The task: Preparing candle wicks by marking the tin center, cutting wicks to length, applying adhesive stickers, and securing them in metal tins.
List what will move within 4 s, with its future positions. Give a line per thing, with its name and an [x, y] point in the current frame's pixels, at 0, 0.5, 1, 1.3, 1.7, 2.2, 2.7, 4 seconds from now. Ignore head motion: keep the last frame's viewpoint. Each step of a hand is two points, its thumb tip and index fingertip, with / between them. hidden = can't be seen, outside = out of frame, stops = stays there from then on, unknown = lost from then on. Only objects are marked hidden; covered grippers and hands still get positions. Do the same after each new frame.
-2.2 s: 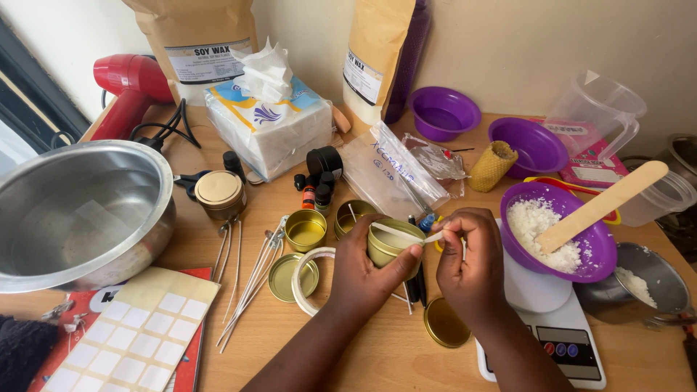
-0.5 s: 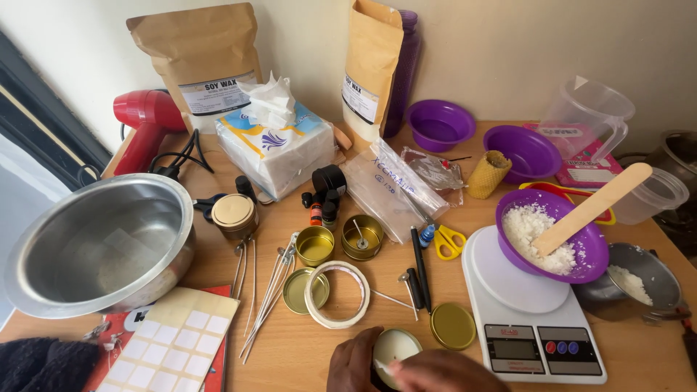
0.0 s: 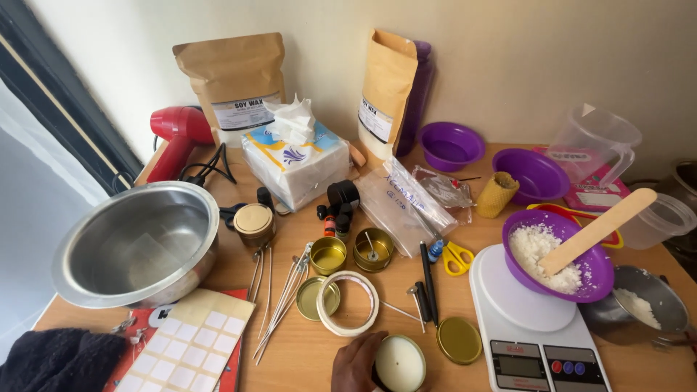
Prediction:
gold tin with white candle: [400, 365] [303, 330] [300, 276] [398, 358] [394, 297] [389, 291] stops
strip of white adhesive tape: hidden hidden hidden outside outside [417, 351] [389, 362] hidden
roll of white tape: [347, 304] [347, 304] [347, 304] [347, 304] [333, 298] stops
left hand: [414, 378]/[386, 333] [331, 345]/[297, 302] [325, 296]/[298, 256] [420, 378]/[400, 332] [409, 318]/[384, 265] [420, 363]/[418, 356] [378, 380]/[376, 373] [402, 351]/[404, 344]

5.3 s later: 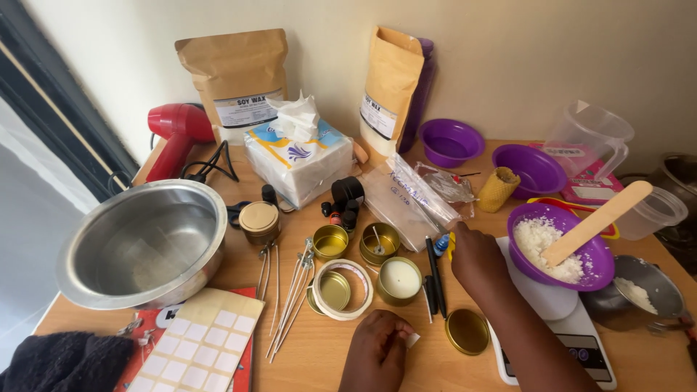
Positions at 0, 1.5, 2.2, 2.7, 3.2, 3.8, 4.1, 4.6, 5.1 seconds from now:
strip of white adhesive tape: [412, 340] [406, 342] [405, 343] [389, 359] [382, 359] [383, 374] stops
yellow-handled scissors: [451, 242] hidden hidden [439, 371] [433, 357] [434, 365] [435, 360] [440, 365] [437, 367]
left hand: [396, 341]/[413, 336] [407, 353]/[410, 332] [406, 356]/[409, 332] [398, 350]/[403, 325] [392, 343]/[390, 323] [392, 358]/[397, 333] [396, 356]/[399, 332] [399, 359]/[399, 332] [402, 362]/[398, 332]

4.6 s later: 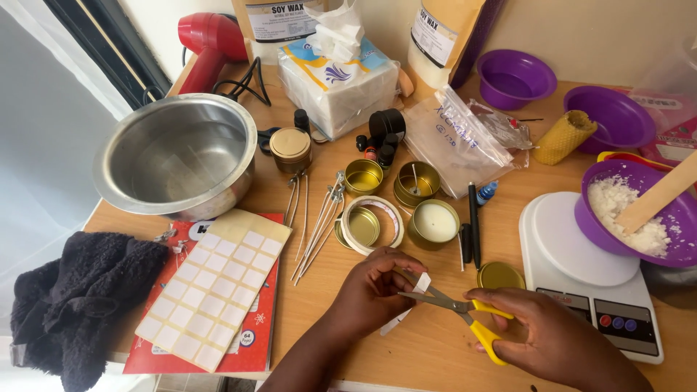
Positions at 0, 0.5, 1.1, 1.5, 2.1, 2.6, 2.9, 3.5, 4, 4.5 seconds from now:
strip of white adhesive tape: [404, 309] [406, 309] [406, 310] [406, 310] [405, 312] [404, 314] [402, 316] [417, 298] [416, 296] hidden
yellow-handled scissors: [464, 309] [461, 311] [454, 315] [453, 313] [452, 314] [452, 314] [454, 315] [458, 314] [479, 312] [490, 293]
small square of white tape: hidden hidden hidden hidden hidden hidden hidden [426, 280] [432, 249] [413, 262]
left hand: [422, 297]/[425, 271] [425, 300]/[425, 271] [426, 301]/[428, 274] [427, 302]/[427, 274] [425, 302]/[426, 273] [424, 302]/[425, 275] [426, 304]/[426, 275] [428, 305]/[427, 270] [427, 303]/[423, 248] [414, 302]/[410, 280]
right hand: [476, 344]/[460, 297] [472, 347]/[456, 306] [464, 355]/[475, 344] [458, 354]/[476, 342] [455, 353]/[476, 343] [463, 348]/[471, 344] [471, 350]/[458, 339] [472, 345]/[458, 325] [484, 365]/[473, 318] [483, 330]/[475, 295]

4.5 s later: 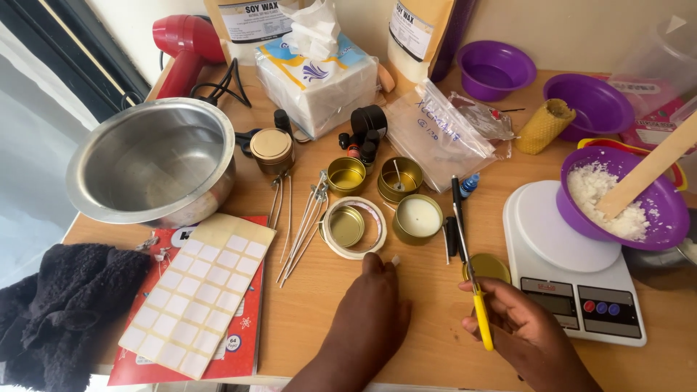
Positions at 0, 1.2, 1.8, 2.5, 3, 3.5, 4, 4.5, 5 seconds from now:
yellow-handled scissors: [475, 287] [463, 294] [454, 314] [438, 360] [422, 352] [415, 345] stops
left hand: [400, 300]/[395, 278] [400, 295]/[380, 272] [390, 289]/[396, 249] [406, 308]/[413, 272] [399, 309]/[407, 276] [398, 303]/[402, 270] [396, 299]/[398, 267] stops
right hand: [469, 325]/[460, 290] [453, 334]/[451, 295] [457, 359]/[456, 333] outside/[452, 356] outside/[427, 334] [439, 389]/[421, 331] stops

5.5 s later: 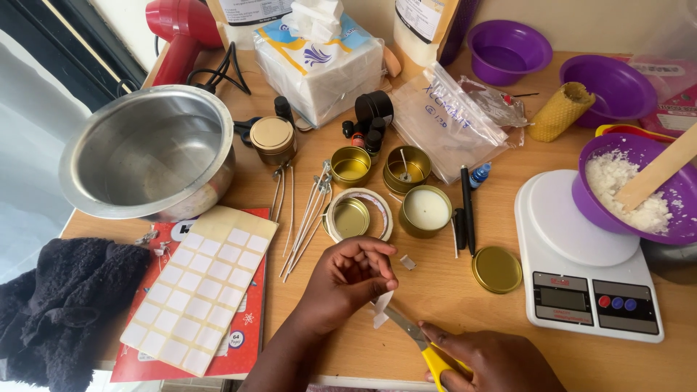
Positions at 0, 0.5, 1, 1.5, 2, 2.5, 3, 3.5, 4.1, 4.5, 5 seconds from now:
yellow-handled scissors: [423, 342] [469, 327] [471, 331] [476, 333] [474, 331] [470, 333] [469, 292] stops
small square of white tape: [407, 262] [407, 262] [407, 262] [411, 264] [408, 264] [443, 300] [434, 325] [427, 325] [419, 325] [422, 335] hidden
left hand: [396, 285]/[394, 252] [394, 312]/[397, 297] [389, 316]/[388, 326] [404, 260]/[401, 262] [405, 261]/[393, 265] [436, 307]/[438, 302] [433, 328]/[427, 325] [439, 335]/[429, 324] [418, 329]/[418, 318] [418, 334]/[423, 333] [429, 368]/[427, 361]
right hand: [449, 376]/[423, 323] [476, 384]/[483, 312] [491, 368]/[481, 313] [487, 374]/[479, 313] [492, 370]/[479, 314] [483, 368]/[482, 311] [450, 357]/[439, 320] [434, 327]/[428, 316] [426, 337]/[417, 323] [426, 342]/[417, 313] [445, 368]/[456, 376]

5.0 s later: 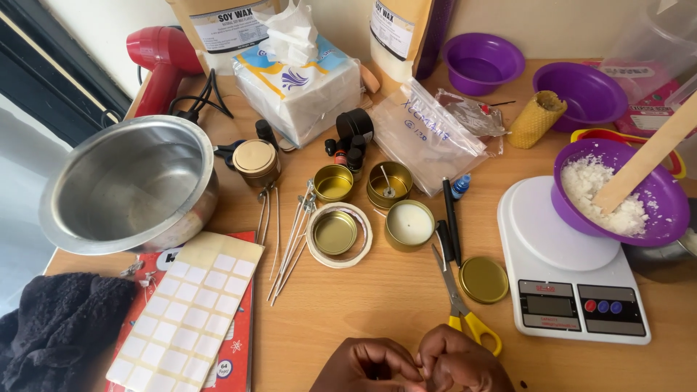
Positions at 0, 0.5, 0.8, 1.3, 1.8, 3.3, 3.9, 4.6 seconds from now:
strip of white adhesive tape: hidden hidden hidden hidden hidden [355, 334] [360, 331] [351, 302]
left hand: [418, 389]/[416, 381] [378, 357]/[389, 365] [184, 278]/[182, 272] [120, 289]/[117, 282] [133, 285]/[123, 289] [357, 324]/[350, 300] [356, 307]/[347, 300] [364, 311]/[345, 288]
right hand: [432, 388]/outside [435, 343]/[419, 330] [434, 341]/[419, 330] [427, 351]/[413, 338] [386, 355]/[374, 344] [360, 367]/[367, 359] [362, 351]/[366, 358] [399, 281]/[396, 271]

